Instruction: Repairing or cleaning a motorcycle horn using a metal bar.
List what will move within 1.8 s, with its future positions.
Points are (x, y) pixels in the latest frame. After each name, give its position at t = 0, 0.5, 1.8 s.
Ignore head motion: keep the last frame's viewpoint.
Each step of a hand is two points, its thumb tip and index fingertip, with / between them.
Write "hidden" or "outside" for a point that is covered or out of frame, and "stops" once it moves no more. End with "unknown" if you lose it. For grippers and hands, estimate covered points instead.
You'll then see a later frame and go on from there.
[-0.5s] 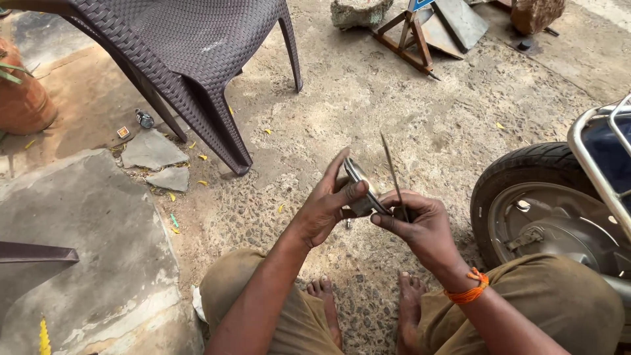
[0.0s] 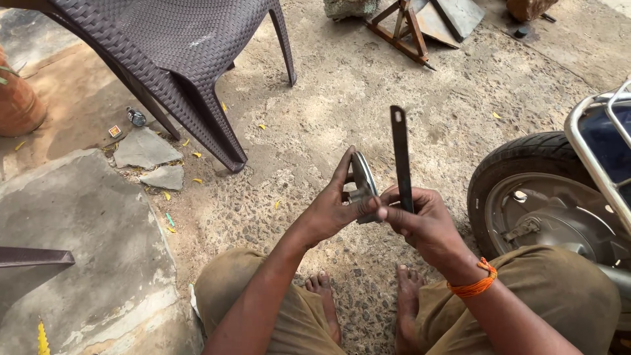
round metal motorcycle horn: (363, 187) (377, 180) (402, 186)
flat black metal bar: (401, 163) (420, 155) (459, 151)
left hand: (371, 203)/(346, 148) (379, 202)/(374, 182) (390, 222)/(396, 195)
right hand: (377, 219)/(375, 207) (393, 196)/(389, 192) (448, 159)/(426, 182)

